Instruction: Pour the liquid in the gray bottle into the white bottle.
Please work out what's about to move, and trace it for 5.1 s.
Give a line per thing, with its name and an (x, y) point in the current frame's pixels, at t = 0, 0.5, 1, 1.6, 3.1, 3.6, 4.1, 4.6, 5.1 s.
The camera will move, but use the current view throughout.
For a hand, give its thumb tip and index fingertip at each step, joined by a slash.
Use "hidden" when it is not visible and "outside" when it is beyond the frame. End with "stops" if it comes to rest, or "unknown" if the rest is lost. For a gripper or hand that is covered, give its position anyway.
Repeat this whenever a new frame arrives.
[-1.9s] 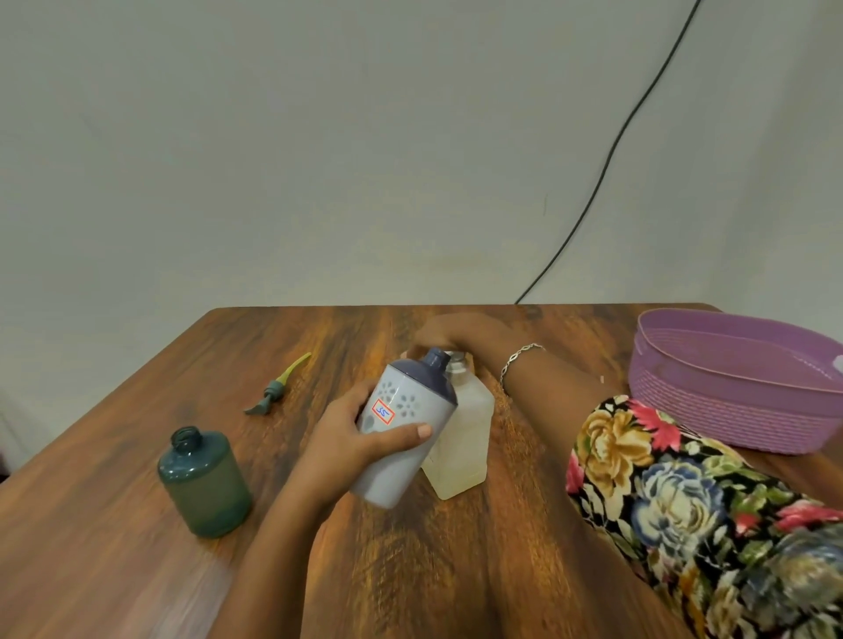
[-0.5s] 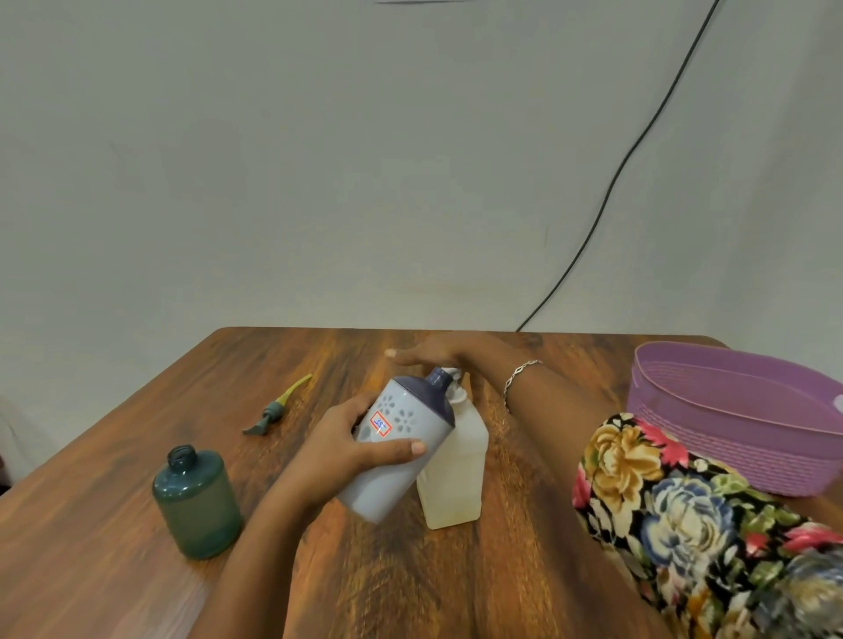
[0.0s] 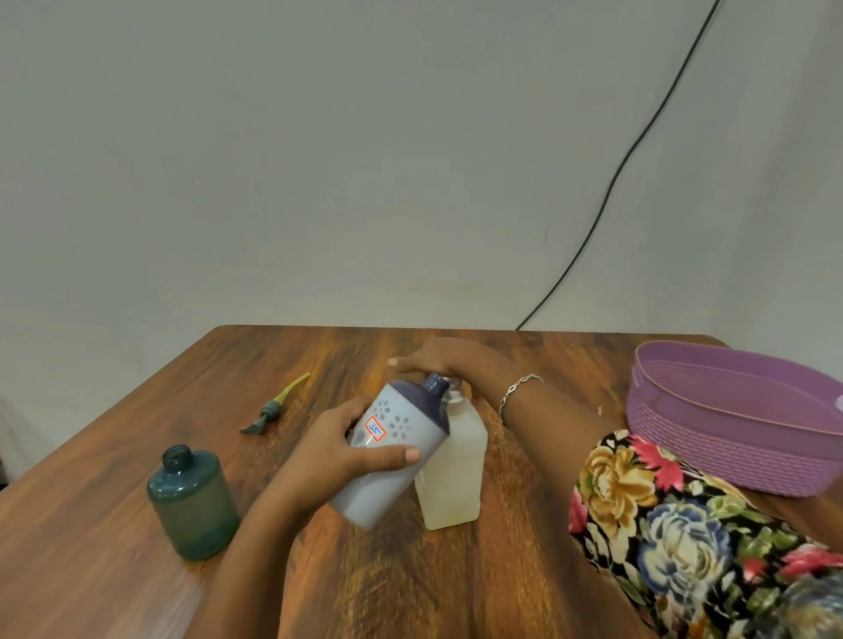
left hand: (414, 458)/(405, 420) (408, 454)/(399, 415) (409, 456)/(400, 416) (408, 444)/(395, 411) (406, 459)/(400, 426) (411, 458)/(396, 425) (423, 459)/(394, 411) stops
right hand: (387, 357)/(414, 366) (412, 362)/(426, 377) (405, 347)/(420, 371) (394, 344)/(418, 371) (399, 359)/(408, 370) (407, 363)/(410, 369) (406, 360)/(413, 370) (389, 353)/(403, 364) (384, 339)/(397, 367)

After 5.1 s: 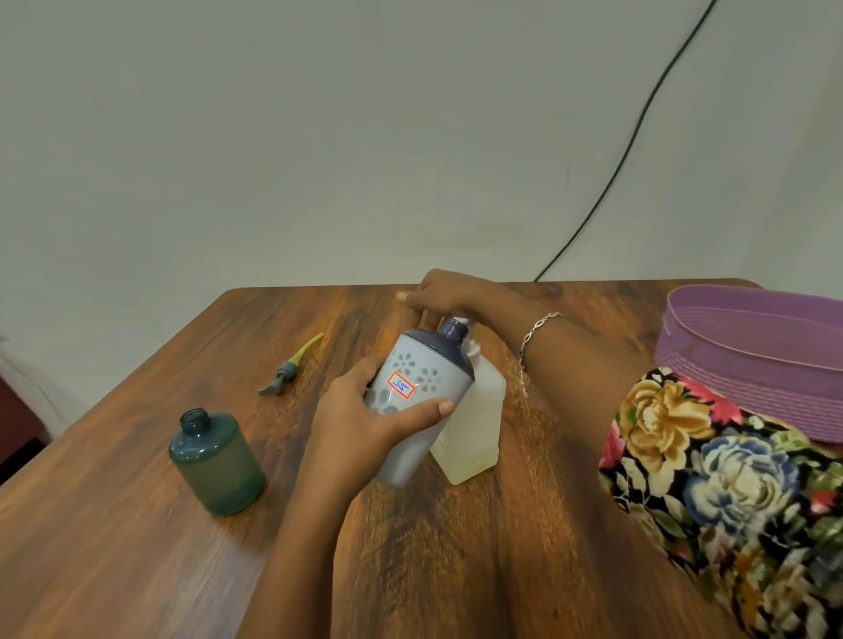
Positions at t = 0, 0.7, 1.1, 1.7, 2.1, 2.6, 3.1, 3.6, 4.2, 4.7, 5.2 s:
left hand: (446, 409)/(415, 364) (445, 409)/(413, 360) (449, 413)/(420, 367) (442, 410)/(416, 376) (440, 412)/(416, 372) (442, 406)/(413, 380) (446, 399)/(417, 372) (456, 407)/(416, 381) (446, 411)/(422, 383) (445, 410)/(419, 379) (463, 401)/(417, 380)
right hand: (398, 295)/(413, 324) (399, 292)/(419, 314) (403, 301)/(424, 324) (399, 307)/(417, 328) (402, 307)/(422, 328) (405, 304)/(418, 317) (401, 292)/(414, 305) (400, 296)/(414, 316) (407, 305)/(418, 325) (416, 317)/(422, 325) (410, 307)/(417, 322)

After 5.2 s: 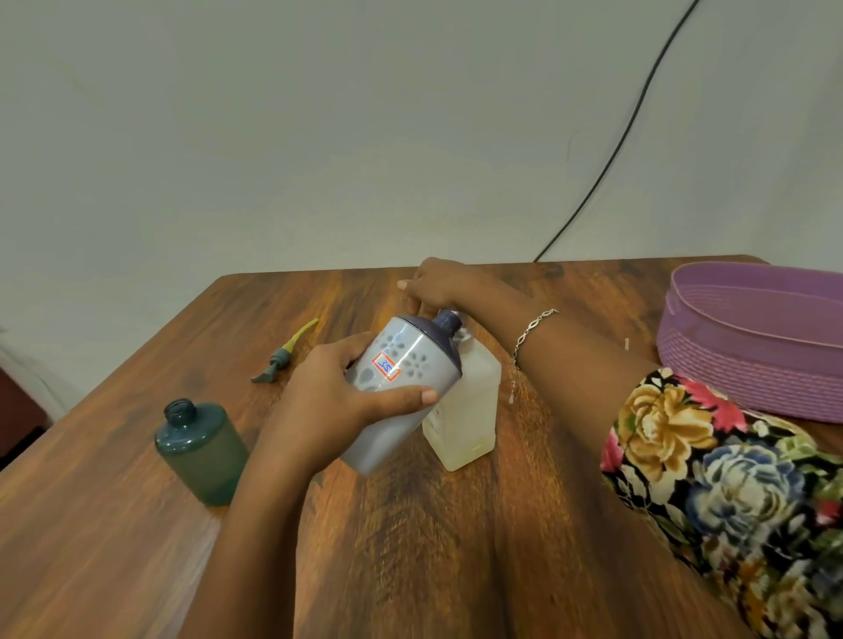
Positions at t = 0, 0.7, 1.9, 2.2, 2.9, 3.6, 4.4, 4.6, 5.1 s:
gray bottle with dark top: (402, 389) (405, 400) (400, 396) (406, 385) (403, 388) (401, 386) (398, 397) (402, 391) (408, 407)
left hand: (452, 389)/(407, 367) (443, 405)/(409, 378) (437, 402)/(404, 377) (453, 393)/(407, 367) (455, 393)/(409, 368) (440, 392)/(400, 371) (430, 402)/(399, 377) (437, 396)/(405, 373) (444, 411)/(404, 395)
right hand: (402, 292)/(410, 307) (408, 301)/(416, 314) (394, 284)/(415, 311) (392, 273)/(409, 306) (392, 273)/(409, 305) (391, 271)/(409, 293) (398, 288)/(415, 303) (401, 275)/(421, 287) (395, 303)/(415, 324)

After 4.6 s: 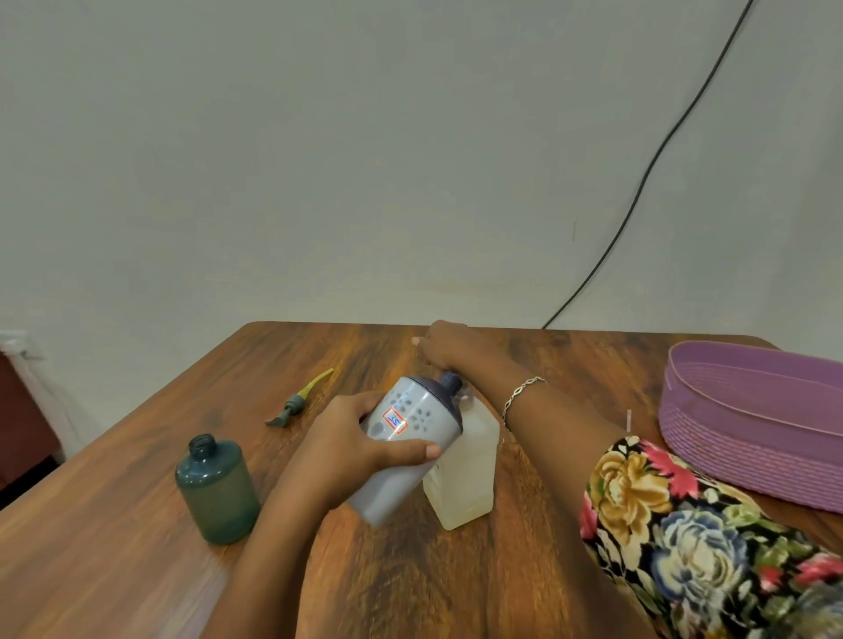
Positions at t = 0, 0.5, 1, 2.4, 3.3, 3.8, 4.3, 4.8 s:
left hand: (438, 451)/(409, 428) (443, 466)/(407, 449) (438, 456)/(406, 440) (435, 458)/(401, 441) (432, 433)/(406, 425) (430, 437)/(407, 424) (433, 447)/(410, 427) (434, 455)/(410, 434)
right hand: (411, 336)/(428, 347) (403, 361)/(421, 382) (397, 351)/(416, 369) (410, 352)/(431, 362) (414, 347)/(424, 352) (408, 333)/(421, 355) (407, 343)/(424, 367) (407, 347)/(424, 369)

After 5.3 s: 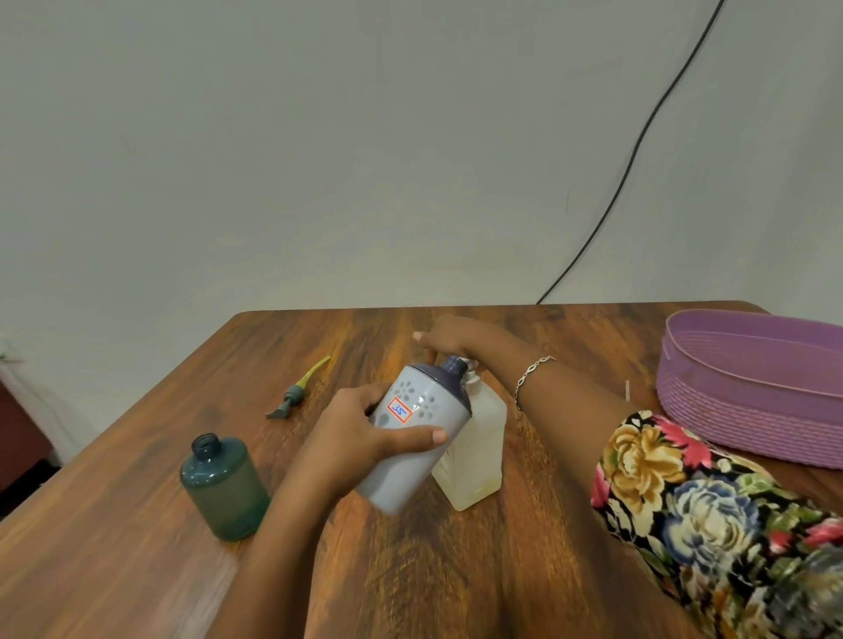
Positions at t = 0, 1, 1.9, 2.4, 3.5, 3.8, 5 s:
left hand: (456, 439)/(423, 414) (443, 427)/(420, 408) (443, 429)/(420, 411) (445, 427)/(420, 412) (453, 428)/(418, 413) (453, 426)/(419, 415) (446, 434)/(422, 414)
right hand: (416, 326)/(427, 347) (412, 307)/(422, 342) (420, 334)/(434, 353) (419, 328)/(431, 344) (408, 317)/(429, 332) (411, 327)/(431, 347) (427, 345)/(445, 360)

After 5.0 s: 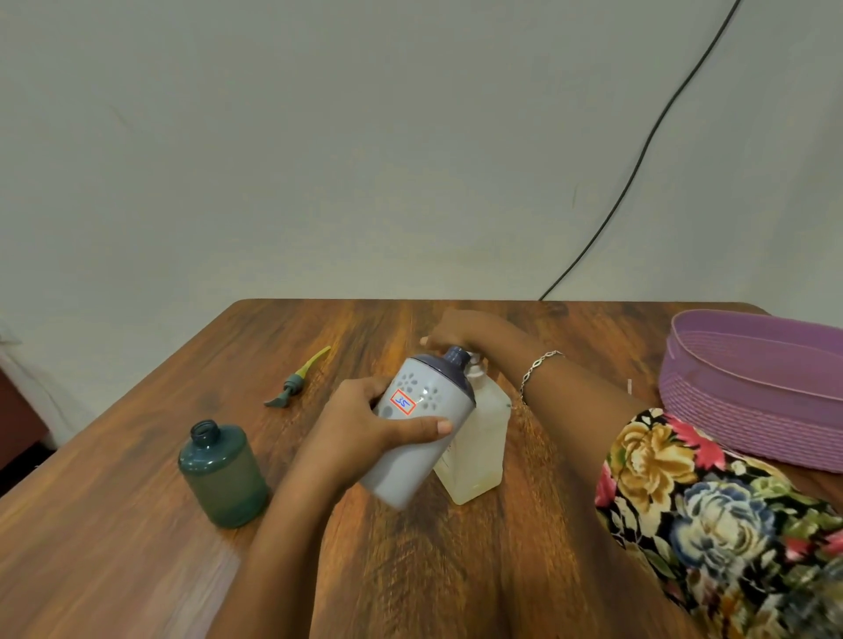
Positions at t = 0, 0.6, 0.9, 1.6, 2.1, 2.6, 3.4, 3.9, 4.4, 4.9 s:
left hand: (451, 431)/(425, 409) (454, 424)/(419, 405) (458, 421)/(423, 400) (452, 429)/(421, 401) (443, 416)/(424, 390) (439, 421)/(419, 399) (447, 435)/(418, 403) (436, 418)/(419, 394) (453, 421)/(422, 393) (437, 426)/(419, 398)
right hand: (430, 340)/(449, 355) (429, 334)/(446, 345) (420, 312)/(437, 334) (445, 331)/(449, 353) (435, 333)/(444, 344) (412, 298)/(429, 342) (445, 334)/(444, 346) (439, 334)/(442, 344) (441, 336)/(443, 347) (433, 336)/(434, 342)

